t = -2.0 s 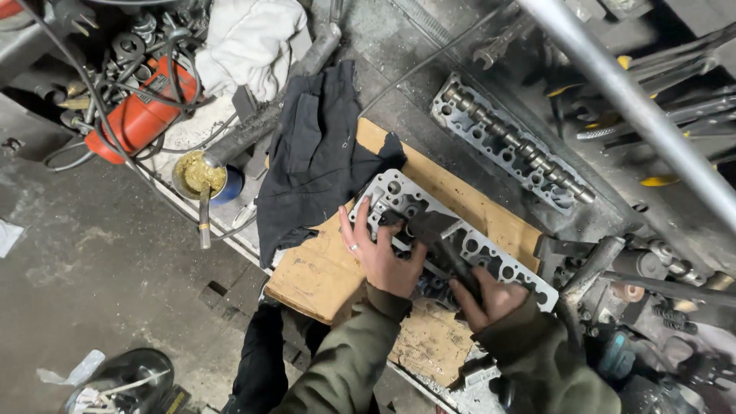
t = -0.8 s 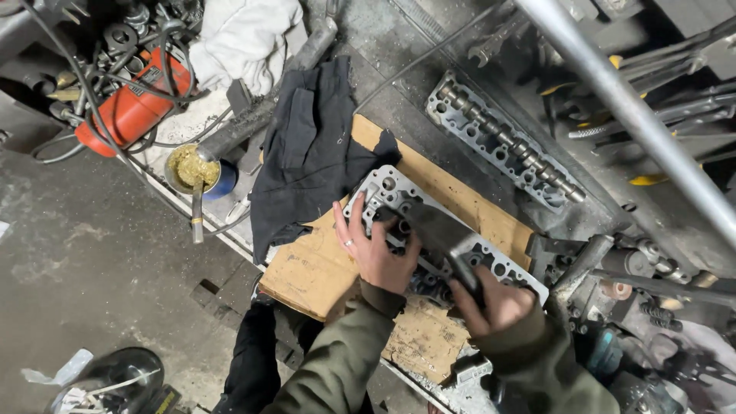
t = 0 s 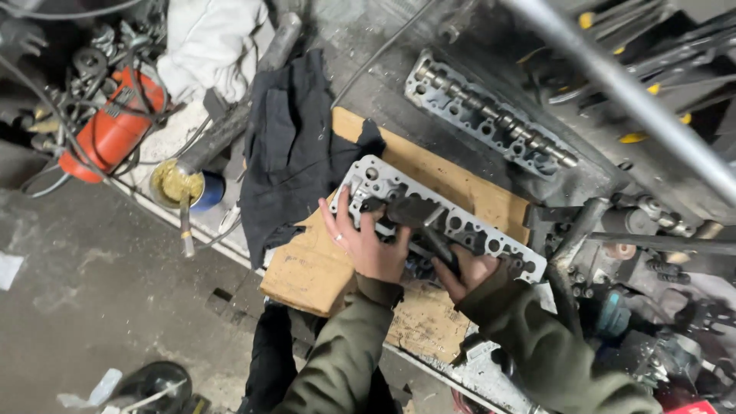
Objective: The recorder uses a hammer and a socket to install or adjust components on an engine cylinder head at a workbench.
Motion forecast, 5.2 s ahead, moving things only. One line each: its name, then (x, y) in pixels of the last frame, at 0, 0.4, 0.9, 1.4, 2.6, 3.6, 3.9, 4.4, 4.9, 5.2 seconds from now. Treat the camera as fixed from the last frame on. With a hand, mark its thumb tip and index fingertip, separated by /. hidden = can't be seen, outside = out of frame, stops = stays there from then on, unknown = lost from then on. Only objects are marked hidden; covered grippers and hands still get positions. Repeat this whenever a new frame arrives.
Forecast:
steel hammer with black handle: (428, 230) (431, 235) (481, 254) (482, 255) (406, 234) (410, 226) (456, 223) (445, 224) (429, 228) (407, 224)
chrome deep socket: (386, 225) (386, 225) (369, 216) (375, 207) (364, 223) (365, 220) (373, 211) (372, 216) (371, 217) (364, 217)
left hand: (405, 224)/(382, 218) (401, 227)/(382, 216) (385, 220)/(370, 202) (377, 218)/(369, 197) (375, 221)/(364, 208) stops
right hand: (441, 265)/(450, 258) (441, 276)/(449, 271) (483, 296)/(483, 287) (484, 289)/(488, 277) (422, 277)/(433, 259) (433, 265)/(442, 266) (455, 269)/(457, 254) (448, 275)/(451, 267) (443, 270)/(447, 263) (430, 260)/(442, 252)

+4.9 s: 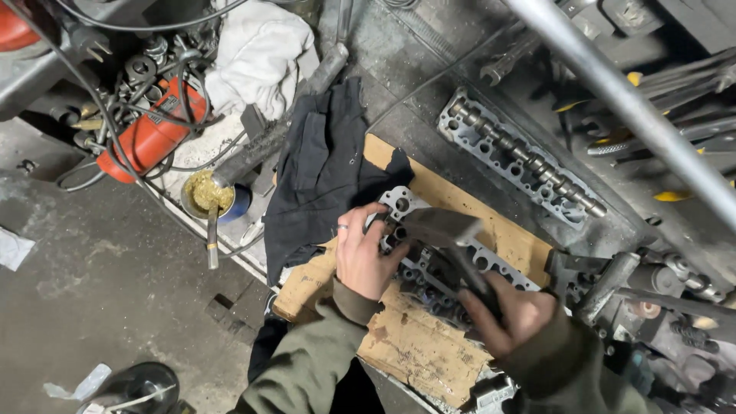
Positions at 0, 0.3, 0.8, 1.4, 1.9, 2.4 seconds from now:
steel hammer with black handle: (455, 253) (432, 245) (430, 244) (443, 241) (454, 246) (432, 245)
right hand: (466, 297)/(469, 291) (451, 286)/(463, 279) (452, 281)/(463, 275) (464, 284)/(472, 276) (458, 286)/(465, 282) (452, 286)/(462, 279)

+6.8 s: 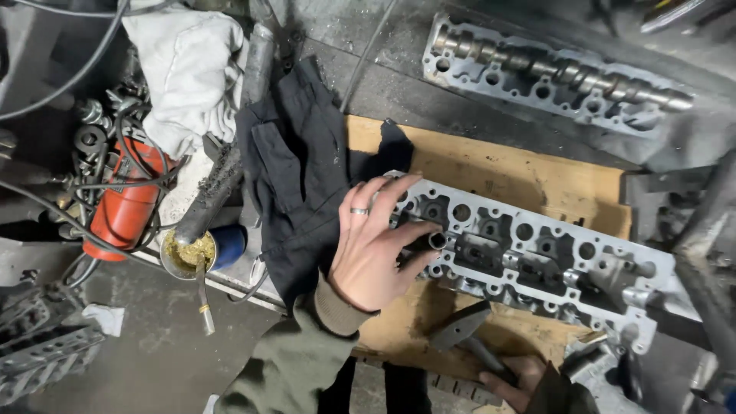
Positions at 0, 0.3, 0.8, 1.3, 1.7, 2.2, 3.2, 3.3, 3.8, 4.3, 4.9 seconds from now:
steel hammer with black handle: hidden (521, 335) (471, 260) (500, 259) (525, 261) (471, 254) (471, 256) (486, 256) (460, 257) (465, 254) (475, 252)
chrome deep socket: (436, 240) (430, 237) (409, 245) (426, 234) (426, 236) (409, 243) (417, 256) (425, 250) (422, 268) (421, 262) (419, 250)
left hand: (435, 256)/(432, 231) (425, 250)/(417, 231) (416, 254)/(418, 225) (418, 249)/(419, 225) (421, 250)/(418, 227) (415, 256)/(413, 224) (431, 254)/(402, 248) (431, 253)/(403, 251) (433, 253)/(403, 254) (438, 252)/(405, 250) (436, 246)/(405, 244)

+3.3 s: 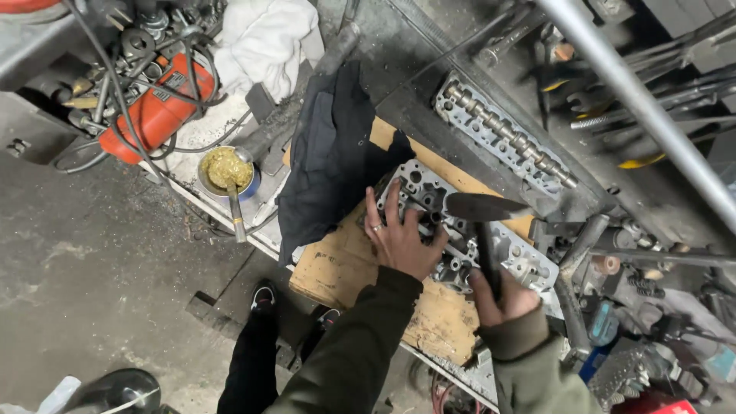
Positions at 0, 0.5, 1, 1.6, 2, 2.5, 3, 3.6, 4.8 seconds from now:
steel hammer with black handle: (484, 230) (461, 235) (470, 231) (483, 224) (473, 220) (482, 221) (485, 218) (422, 359) hidden
chrome deep socket: (435, 219) (429, 231) (431, 226) (430, 217) (433, 218) (434, 213) (435, 205) (326, 198) hidden
left hand: (438, 222)/(417, 215) (440, 223)/(419, 216) (445, 222)/(423, 213) (442, 219)/(423, 209) (444, 216)/(423, 207) (443, 218)/(426, 209) (441, 210)/(423, 200) (334, 194)/(321, 192) (350, 204)/(343, 180)
right hand: (473, 275)/(481, 272) (460, 273)/(469, 273) (466, 270)/(473, 266) (480, 264)/(485, 259) (470, 266)/(481, 263) (476, 269)/(484, 263) (481, 267)/(492, 257) (436, 375)/(445, 371) unknown

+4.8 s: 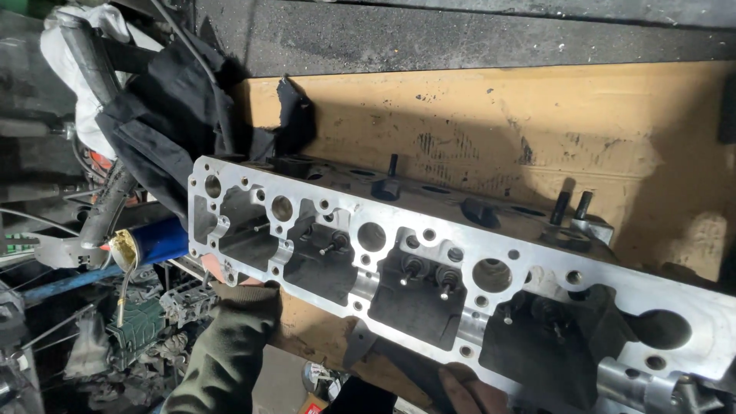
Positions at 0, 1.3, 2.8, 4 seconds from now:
steel hammer with black handle: hidden (409, 354) (280, 295) (368, 335)
chrome deep socket: hidden (223, 208) hidden (242, 216)
left hand: (265, 230)/(247, 206) (202, 208)/(204, 202) (223, 147)/(237, 137) (238, 233)/(229, 191)

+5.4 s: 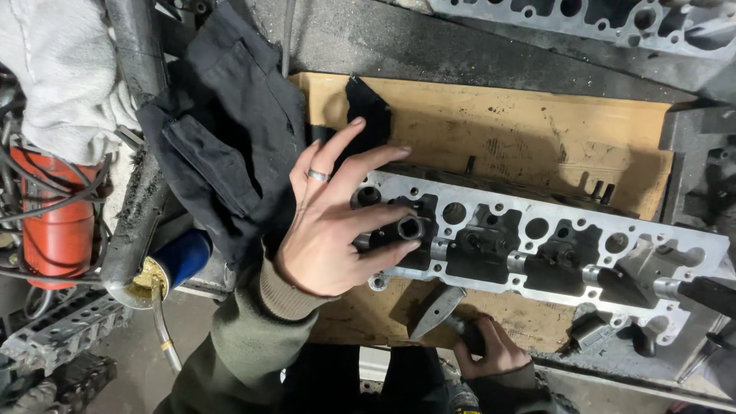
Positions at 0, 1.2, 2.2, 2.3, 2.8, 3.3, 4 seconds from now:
steel hammer with black handle: (454, 323) (481, 374) (497, 269) (506, 280) (499, 399) (399, 327) (424, 335)
chrome deep socket: (408, 229) (423, 226) (425, 223) (426, 228) (281, 231) (273, 145) (273, 145)
left hand: (410, 249)/(403, 224) (415, 247)/(408, 221) (413, 246)/(404, 226) (413, 247)/(404, 228) (287, 258)/(268, 225) (285, 216)/(253, 180) (341, 167)/(345, 164)
right hand: (460, 341)/(474, 321) (491, 392)/(497, 371) (516, 304)/(523, 265) (513, 307)/(523, 260) (499, 399)/(495, 374) (455, 361)/(465, 346) (418, 254)/(414, 221)

